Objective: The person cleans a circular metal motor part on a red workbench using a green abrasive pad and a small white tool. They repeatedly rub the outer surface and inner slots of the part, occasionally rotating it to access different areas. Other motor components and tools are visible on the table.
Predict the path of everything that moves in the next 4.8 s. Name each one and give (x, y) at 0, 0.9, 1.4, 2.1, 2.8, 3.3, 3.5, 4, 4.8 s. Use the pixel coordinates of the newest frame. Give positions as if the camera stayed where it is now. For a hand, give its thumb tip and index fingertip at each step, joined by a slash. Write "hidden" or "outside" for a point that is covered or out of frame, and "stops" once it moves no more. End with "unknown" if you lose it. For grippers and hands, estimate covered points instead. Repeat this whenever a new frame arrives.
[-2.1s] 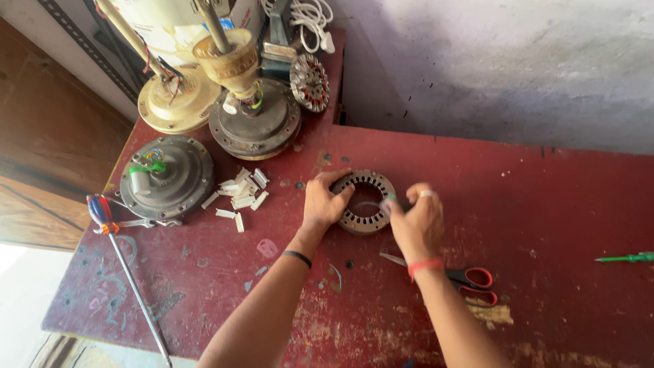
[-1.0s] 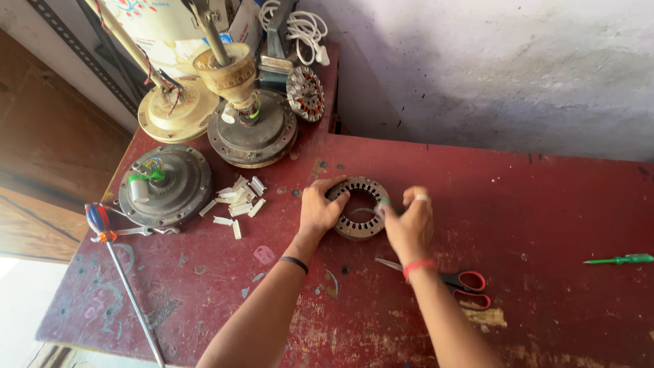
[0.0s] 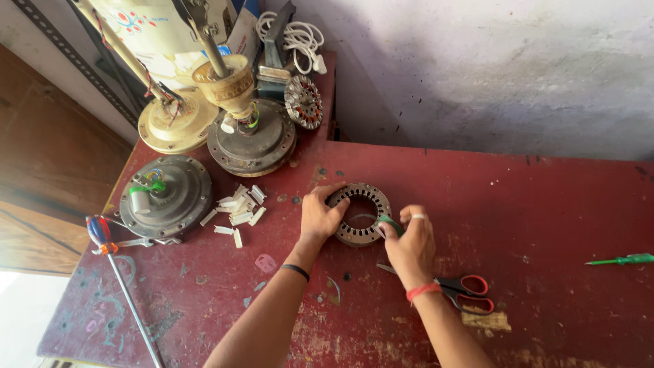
green abrasive pad: (389, 223) (389, 205) (389, 221) (390, 204) (391, 201) (387, 209) (388, 209) (385, 193) (387, 195)
right hand: (381, 214)/(402, 206) (382, 217)/(407, 207) (380, 212)/(399, 207) (386, 210)/(400, 211) (383, 209)/(406, 207) (381, 212)/(399, 213) (377, 207)/(399, 204) stops

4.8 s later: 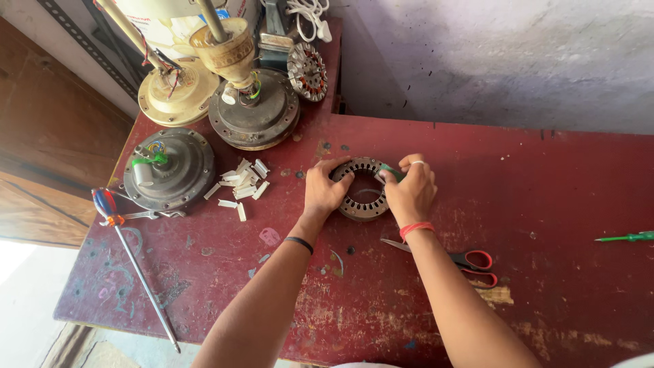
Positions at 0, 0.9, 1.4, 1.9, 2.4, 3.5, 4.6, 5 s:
green abrasive pad: (392, 172) (393, 188) (397, 198) (396, 180) (396, 178) (395, 179) (396, 185) (395, 186)

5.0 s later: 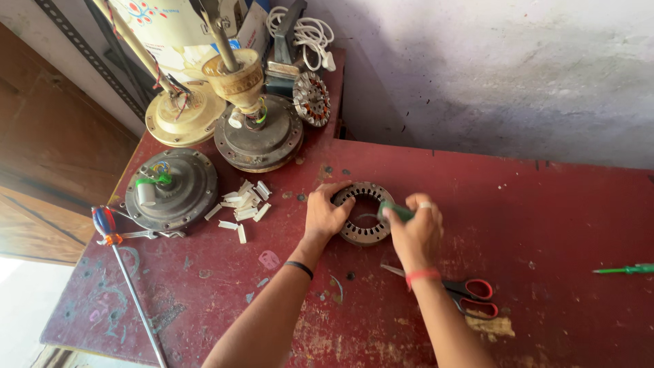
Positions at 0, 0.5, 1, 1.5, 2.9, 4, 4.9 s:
green abrasive pad: (396, 211) (392, 201) (394, 211) (417, 218) (498, 209) stops
red and black scissors: (446, 286) (446, 286) (446, 286) (446, 286) (438, 256) (425, 258) (440, 262)
right hand: (384, 212)/(406, 203) (384, 207)/(405, 199) (384, 210)/(403, 206) (411, 217)/(432, 205) (401, 238)/(397, 224) (392, 236)/(397, 229) (409, 252)/(389, 232)

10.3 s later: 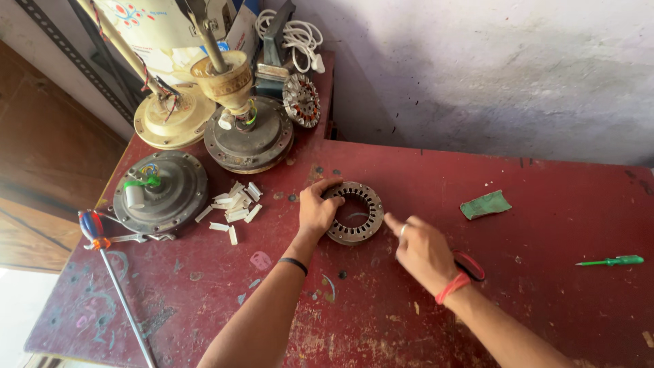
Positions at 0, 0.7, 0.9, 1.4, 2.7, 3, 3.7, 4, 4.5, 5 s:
red and black scissors: (438, 251) (440, 252) (439, 254) (435, 251) (435, 243) (433, 243) (436, 239) (431, 242) stops
left hand: (341, 199)/(341, 179) (340, 198)/(340, 178) (340, 198)/(341, 178) (341, 199)/(341, 179) (314, 173)/(328, 169) (313, 171)/(332, 175) (329, 183)/(336, 178) (341, 198)/(345, 175) (336, 208)/(344, 183) (336, 208)/(342, 184)
right hand: (406, 242)/(387, 219) (407, 239)/(387, 218) (407, 241)/(387, 221) (406, 232)/(385, 214) (387, 224)/(396, 232) (383, 219)/(391, 227) (389, 218)/(398, 226) (387, 216)/(393, 224) (383, 211)/(392, 221) (385, 211)/(393, 220)

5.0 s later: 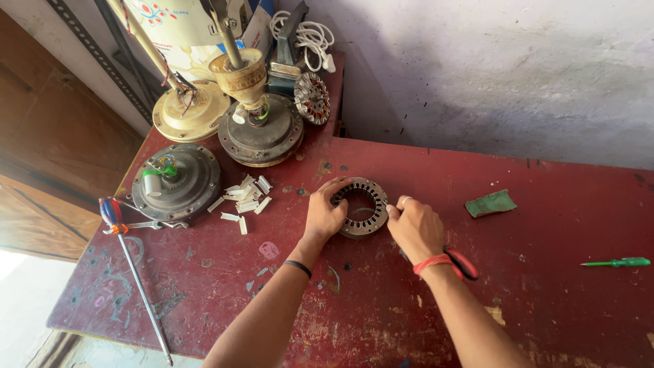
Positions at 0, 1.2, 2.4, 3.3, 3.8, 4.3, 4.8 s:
red and black scissors: (432, 239) (434, 235) (442, 220) (442, 232) (439, 242) (412, 254) (410, 252)

